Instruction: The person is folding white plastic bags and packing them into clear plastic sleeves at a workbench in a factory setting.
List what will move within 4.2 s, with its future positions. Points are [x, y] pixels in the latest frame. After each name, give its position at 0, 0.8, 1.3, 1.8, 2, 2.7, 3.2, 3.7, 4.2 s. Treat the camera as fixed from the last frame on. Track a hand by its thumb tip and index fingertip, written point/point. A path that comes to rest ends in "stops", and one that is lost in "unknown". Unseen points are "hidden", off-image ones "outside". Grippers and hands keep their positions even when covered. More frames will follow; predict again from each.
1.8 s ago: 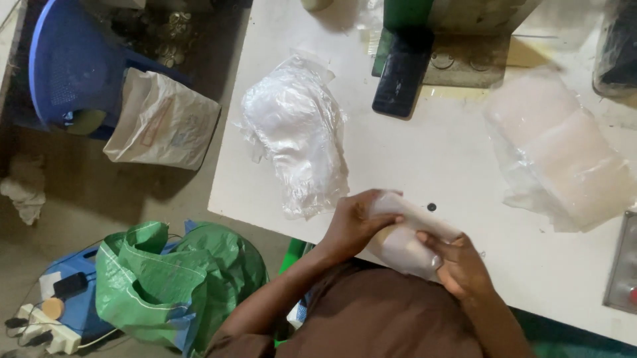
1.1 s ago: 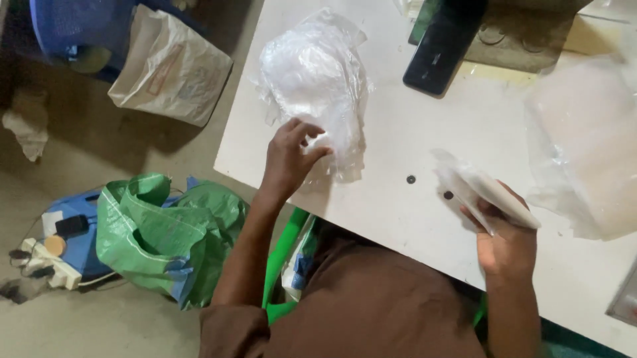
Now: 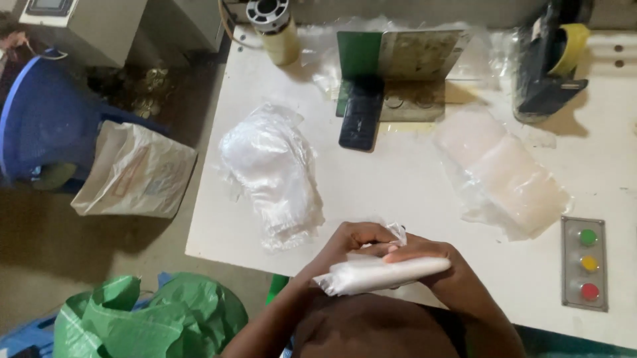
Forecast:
stack of white plastic bags: [383, 273] [401, 199] [412, 234] [412, 240] [398, 245] [396, 263] [401, 287] [415, 241] [415, 226]
clear plastic sleeve: [390, 237] [422, 231] [420, 233] [418, 241] [400, 246] [398, 248] [401, 284] [415, 241] [415, 226]
left hand: [397, 264]/[399, 251] [423, 236]/[422, 225] [423, 246]/[424, 220] [405, 243]/[410, 204] [396, 248]/[401, 214] [392, 243]/[388, 219] [403, 263]/[402, 252] [415, 228]/[423, 219] [391, 246]/[421, 240]
right hand: [390, 264]/[382, 258] [417, 242]/[426, 217] [425, 225]/[412, 222] [442, 221]/[441, 200] [384, 264]/[397, 221] [415, 243]/[407, 221] [415, 269]/[414, 269] [428, 227]/[430, 217] [569, 64]/[553, 80]

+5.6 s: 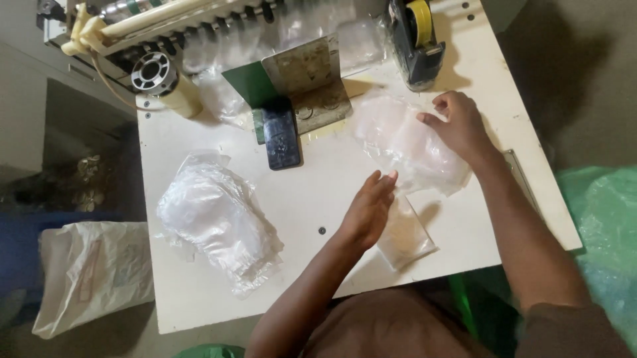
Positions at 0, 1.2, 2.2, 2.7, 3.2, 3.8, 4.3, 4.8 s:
stack of white plastic bags: [410, 144] [357, 299] [352, 225] [392, 192] [302, 231] [373, 236] [332, 208] [336, 225]
clear plastic sleeve: hidden hidden hidden [232, 247] [232, 232] [322, 243] [348, 230] [342, 225]
left hand: [395, 171]/[379, 172] [334, 346]/[339, 316] [319, 229]/[320, 208] [226, 247]/[226, 249] [227, 246]/[233, 235] [319, 253]/[325, 251] [329, 241]/[332, 221] [364, 253]/[373, 239]
right hand: [420, 123]/[436, 109] [380, 308]/[358, 283] [357, 250]/[359, 208] [386, 208]/[389, 194] [303, 244]/[295, 223] [375, 231]/[365, 229] [346, 227]/[351, 202] [367, 240]/[359, 233]

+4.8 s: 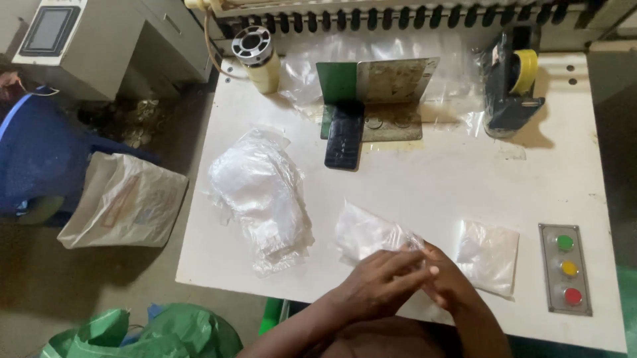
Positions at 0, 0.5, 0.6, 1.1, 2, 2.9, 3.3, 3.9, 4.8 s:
stack of white plastic bags: [487, 257] [487, 257] [487, 257] [487, 257] [487, 257] [487, 257] [487, 257] [487, 257] [579, 288]
stack of white plastic bags: [378, 239] [393, 253] [397, 252] [394, 248] [391, 297] [385, 236] [399, 231] [437, 243] [578, 283]
clear plastic sleeve: [487, 257] [487, 257] [487, 257] [487, 257] [487, 257] [487, 257] [487, 257] [487, 257] [579, 288]
clear plastic sleeve: [388, 241] [404, 253] [405, 252] [399, 248] [391, 297] [385, 236] [399, 231] [437, 243] [578, 283]
left hand: [410, 275]/[425, 265] [394, 256]/[386, 220] [392, 252]/[384, 216] [374, 250]/[375, 219] [390, 273]/[390, 253] [369, 257]/[388, 250] [382, 244]/[399, 240] [437, 260]/[452, 256] [452, 140]/[452, 142]
right hand: [404, 263]/[397, 253] [428, 241]/[430, 223] [418, 244]/[425, 216] [385, 261]/[396, 220] [398, 275]/[400, 275] [526, 89]/[515, 101] [507, 142]/[505, 149] [445, 264]/[454, 258] [596, 310]/[635, 303]

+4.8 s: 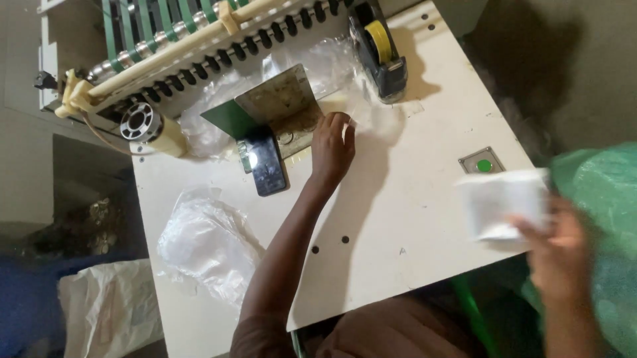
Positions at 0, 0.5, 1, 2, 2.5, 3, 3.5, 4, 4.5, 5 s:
stack of white plastic bags: hidden hidden hidden [179, 126] [179, 126] [179, 126] [179, 126] [179, 126] [179, 126] [201, 103]
left hand: [348, 127]/[349, 128] [365, 357]/[413, 353] outside [330, 195]/[333, 192] [333, 195]/[336, 193] [333, 196]/[336, 194] [335, 196]/[336, 193] [335, 197]/[337, 194] [242, 169]/[231, 162] [186, 119]/[201, 119]

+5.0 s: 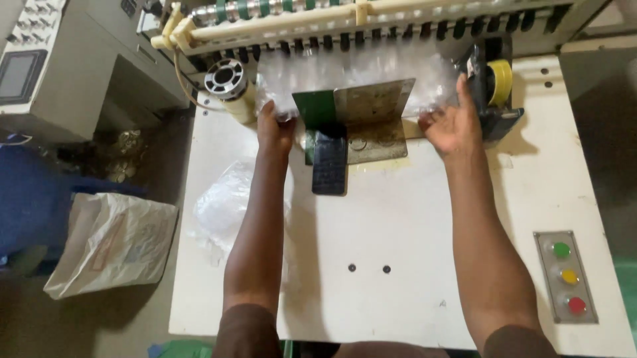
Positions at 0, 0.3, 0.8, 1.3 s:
stack of white plastic bags: [291, 80] [305, 76] [251, 102] [361, 317]
stack of white plastic bags: [413, 72] [407, 69] [468, 120] [474, 223]
left hand: [266, 90]/[277, 93] [289, 75]/[291, 87] [278, 111]/[259, 109] [334, 292]/[334, 294]
right hand: [467, 74]/[439, 89] [434, 63]/[429, 79] [466, 135]/[475, 128] [438, 320]/[437, 258]

